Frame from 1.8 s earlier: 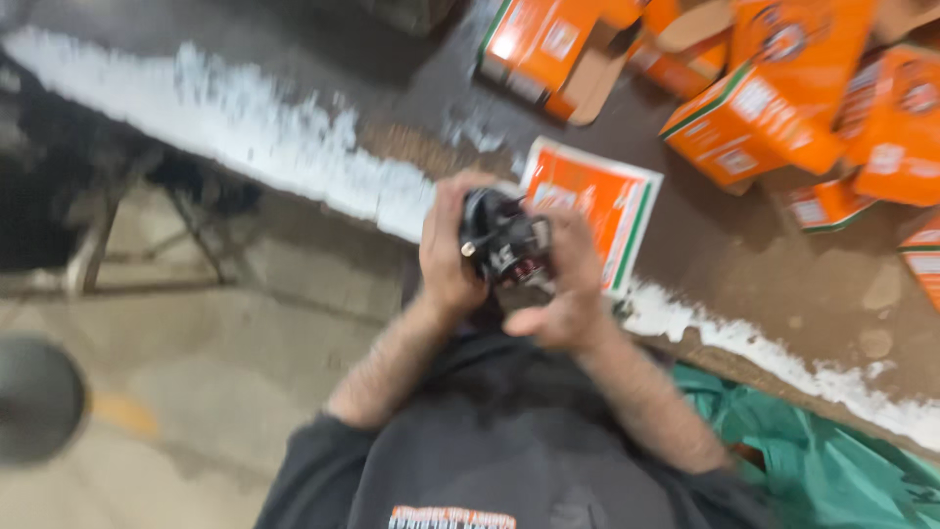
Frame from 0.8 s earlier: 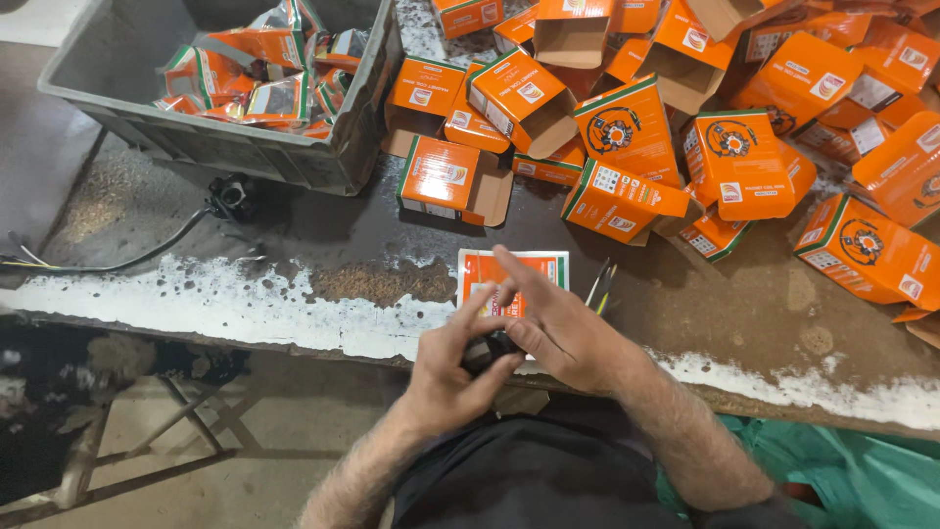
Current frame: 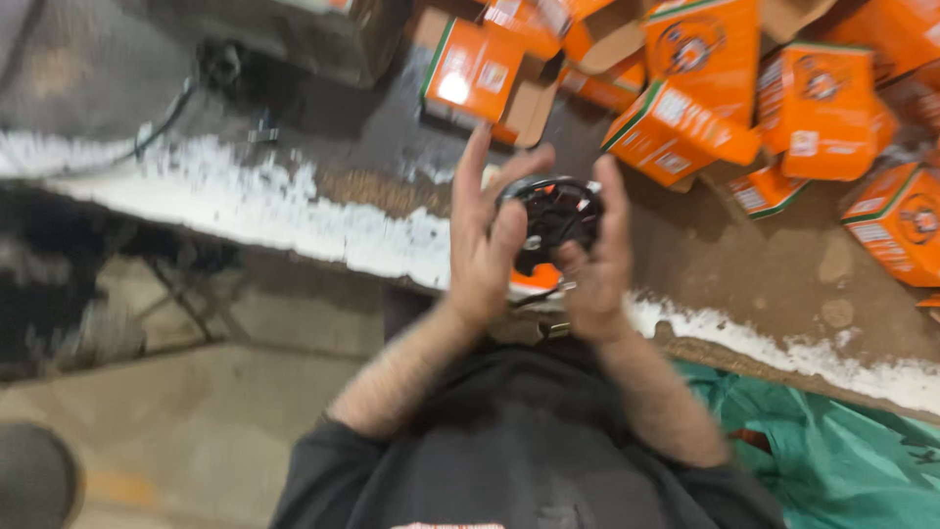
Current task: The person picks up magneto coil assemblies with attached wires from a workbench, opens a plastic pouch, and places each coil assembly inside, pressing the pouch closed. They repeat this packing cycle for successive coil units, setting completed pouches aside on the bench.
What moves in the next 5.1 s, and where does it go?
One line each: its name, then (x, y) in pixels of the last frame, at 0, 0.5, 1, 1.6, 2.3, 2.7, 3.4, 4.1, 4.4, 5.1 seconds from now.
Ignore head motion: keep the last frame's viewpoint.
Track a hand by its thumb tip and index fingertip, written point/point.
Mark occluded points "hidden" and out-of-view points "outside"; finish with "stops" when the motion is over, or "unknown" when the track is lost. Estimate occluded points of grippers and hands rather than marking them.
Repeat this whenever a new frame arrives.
black magneto coil with wires: (552, 220) (551, 229) (647, 228) (658, 260) (661, 260) (628, 245) (615, 253) (594, 244) (572, 235) (615, 232)
orange plastic spare parts pouch: (535, 270) (535, 270) (539, 228) (531, 210) (539, 225) (537, 228) (536, 227) (538, 246) (532, 237) (554, 230)
left hand: (540, 207)/(495, 124) (530, 203)/(499, 148) (603, 306)/(596, 238) (507, 255)/(502, 241) (541, 243)/(539, 258) (586, 254)/(568, 255) (580, 250)/(565, 249) (578, 198)/(574, 179) (589, 203)/(586, 195) (554, 339)/(566, 303)
right hand: (557, 246)/(606, 168) (574, 274)/(609, 178) (710, 212)/(707, 191) (705, 249)/(705, 229) (708, 243)/(717, 221) (664, 222)/(707, 183) (638, 219)/(656, 176) (609, 219)/(649, 167) (580, 200)/(617, 139) (590, 254)/(631, 207)

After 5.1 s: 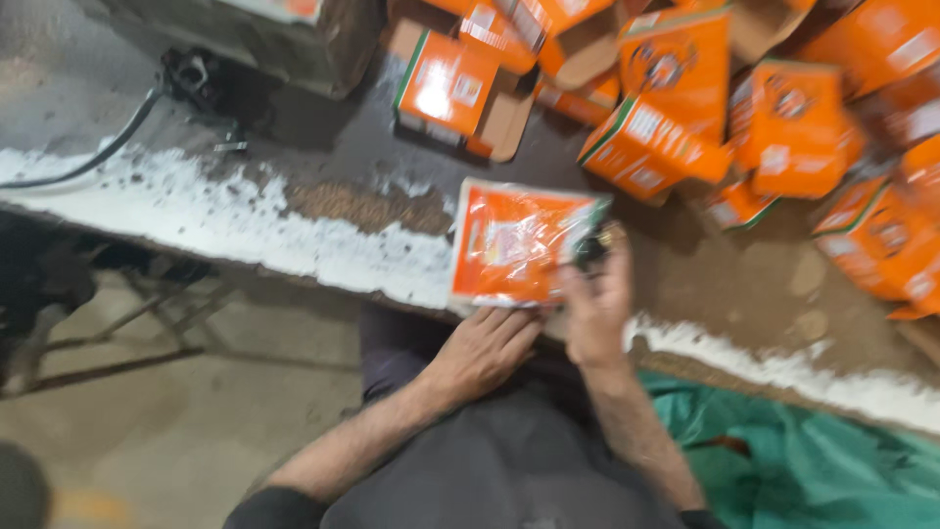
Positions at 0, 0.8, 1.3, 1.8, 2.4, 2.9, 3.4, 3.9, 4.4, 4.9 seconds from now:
black magneto coil with wires: (590, 247) (574, 317) (574, 328) hidden hidden hidden hidden hidden hidden hidden
black magneto coil with wires: (188, 75) (188, 75) (188, 75) (188, 75) (231, 104) (413, 226) (407, 227) (434, 307) (436, 284) (425, 279)
orange plastic spare parts pouch: (529, 245) (553, 325) (539, 324) outside hidden hidden hidden hidden hidden hidden
left hand: (531, 354)/(542, 318) (554, 298)/(556, 294) (531, 276)/(535, 277) outside (257, 147)/(242, 131) (415, 310)/(398, 273) (397, 291)/(398, 259) (408, 303)/(441, 272) (399, 292)/(437, 269) (398, 305)/(400, 256)
right hand: (566, 269)/(606, 222) (571, 351)/(559, 327) (604, 318)/(604, 309) (642, 301)/(652, 283) (635, 283)/(649, 266) (456, 259)/(463, 205) (417, 239)/(404, 214) (472, 285)/(425, 274) (453, 293)/(461, 290) (445, 294)/(440, 293)

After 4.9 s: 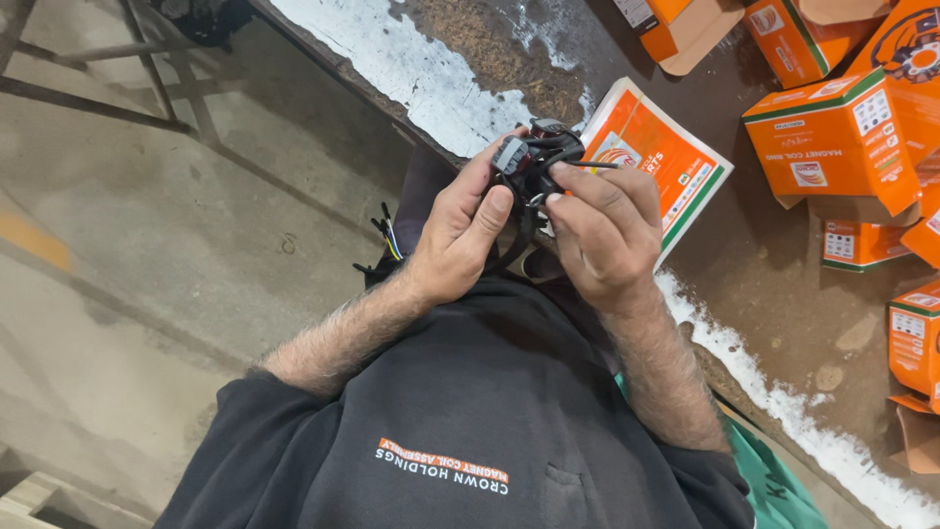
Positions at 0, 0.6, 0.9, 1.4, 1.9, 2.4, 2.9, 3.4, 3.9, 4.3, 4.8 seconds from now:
black magneto coil with wires: (535, 173) (507, 123) (500, 91) (531, 195) (602, 193) (601, 216) (619, 195) (700, 168) (715, 211) (712, 195) (704, 253)
orange plastic spare parts pouch: (649, 165) (649, 165) (649, 165) (649, 165) (649, 165) (649, 165) (649, 165) (649, 165) (649, 165) (649, 165) (618, 179)
left hand: (509, 190)/(522, 133) (459, 135)/(486, 91) (478, 112)/(483, 51) (504, 109)/(552, 148) (567, 260)/(593, 127) (578, 222)/(617, 126) (646, 198)/(619, 16) (707, 184)/(661, 24) (726, 179)/(756, 93) (685, 160)/(665, 85) (619, 284)/(656, 231)
right hand: (553, 200)/(559, 198) (525, 240)/(534, 194) (537, 254)/(558, 223) (577, 180)/(576, 152) (601, 244)/(632, 187) (619, 261)/(657, 205) (698, 175)/(677, 96) (677, 219)/(760, 144) (785, 267)/(803, 158) (710, 227)/(778, 198) (716, 249)/(746, 238)

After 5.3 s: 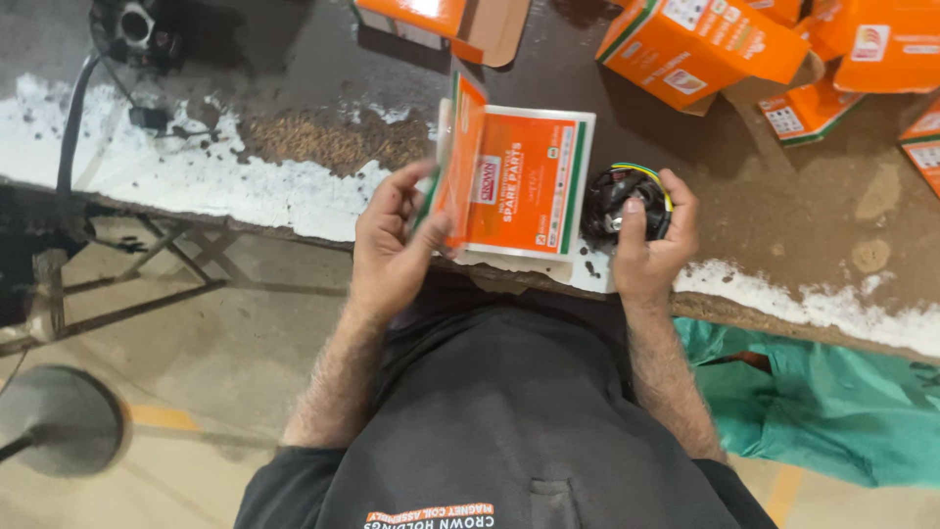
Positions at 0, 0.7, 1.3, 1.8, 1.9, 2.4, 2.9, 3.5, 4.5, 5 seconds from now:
black magneto coil with wires: (626, 207) (635, 201) (601, 193) (582, 184) (577, 183) (553, 170) (625, 193) (564, 261) hidden hidden
orange plastic spare parts pouch: (463, 159) (498, 167) (516, 164) (516, 192) (510, 192) (524, 177) (556, 178) (561, 277) hidden hidden
left hand: (445, 217)/(434, 179) (497, 186)/(508, 197) (554, 191)/(539, 200) (539, 143)/(538, 109) (564, 135)/(547, 130) (529, 92)/(532, 93) (530, 303)/(544, 273) (542, 229)/(541, 224) unknown
right hand: (637, 203)/(664, 176) (644, 196)/(672, 169) (601, 189)/(629, 116) (573, 186)/(610, 70) (567, 193)/(606, 74) (516, 214)/(566, 115) (589, 230)/(658, 166) (595, 285)/(590, 250) (671, 219)/(682, 195) (671, 226)/(683, 201)

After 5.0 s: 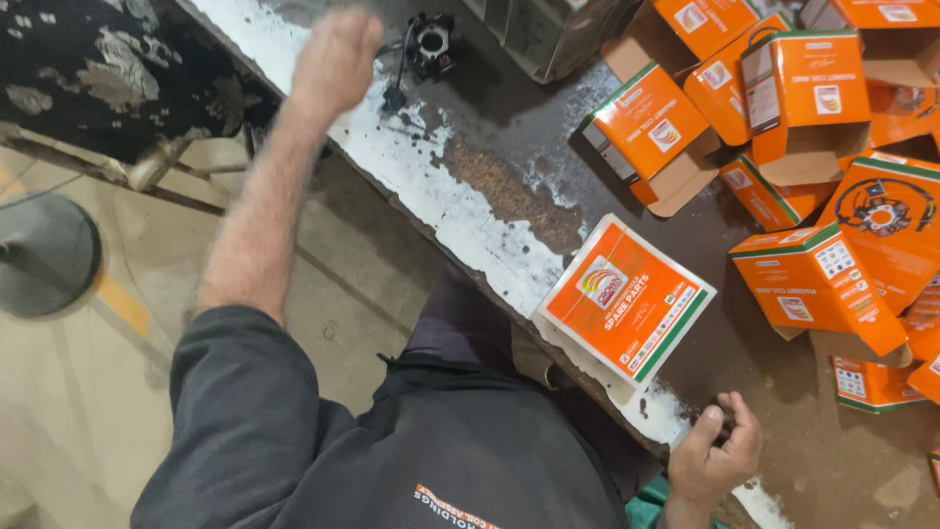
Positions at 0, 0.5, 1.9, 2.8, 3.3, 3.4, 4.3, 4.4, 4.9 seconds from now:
black magneto coil with wires: (430, 43) (506, 185) (516, 266) (552, 341) (560, 322) (563, 322) (533, 278) (532, 253) (556, 310)
right hand: (713, 411)/(733, 397) (572, 313)/(591, 283) (537, 289)/(521, 262) (677, 351)/(677, 329) (586, 353)/(605, 352) (574, 349)/(590, 349) (532, 355)/(567, 296) (539, 352)/(564, 292) (630, 359)/(626, 356)

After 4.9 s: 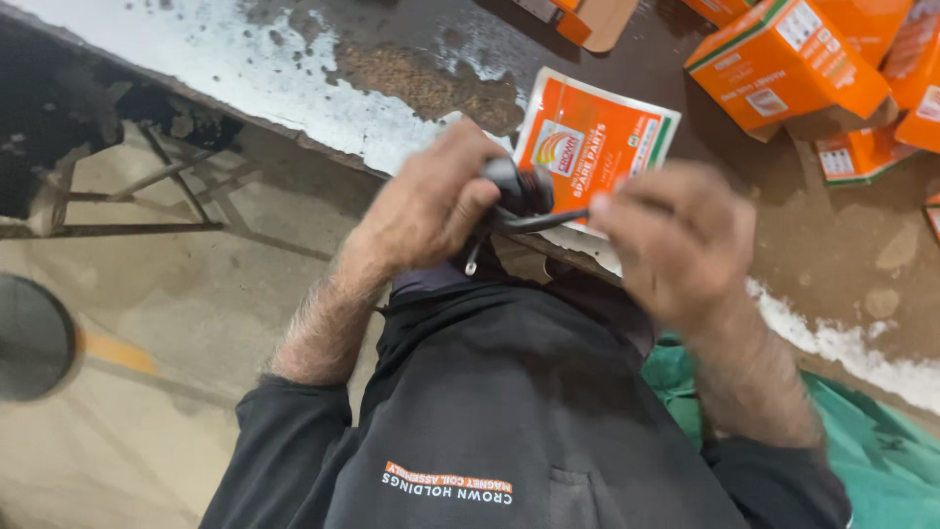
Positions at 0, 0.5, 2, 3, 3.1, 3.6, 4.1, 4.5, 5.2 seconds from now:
black magneto coil with wires: (510, 191) (534, 192) (597, 133) (651, 161) (685, 172) (686, 215) (684, 212) (688, 212) (664, 203)
orange plastic spare parts pouch: (595, 150) (595, 150) (595, 150) (595, 150) (595, 150) (595, 153) (568, 130) (581, 145) (592, 150)
left hand: (492, 186)/(499, 160) (510, 189)/(499, 143) (606, 128)/(530, 34) (625, 164)/(619, 85) (647, 219)/(643, 127) (598, 215)/(606, 197) (537, 157)/(542, 164) (600, 184)/(585, 194) (630, 200)/(613, 195)
right hand: (604, 214)/(598, 213) (523, 245)/(554, 181) (608, 192)/(676, 112) (706, 164)/(714, 130) (735, 167)/(740, 141) (728, 202)/(727, 184) (725, 199)/(723, 181) (730, 197)/(732, 178) (665, 168)/(694, 101)

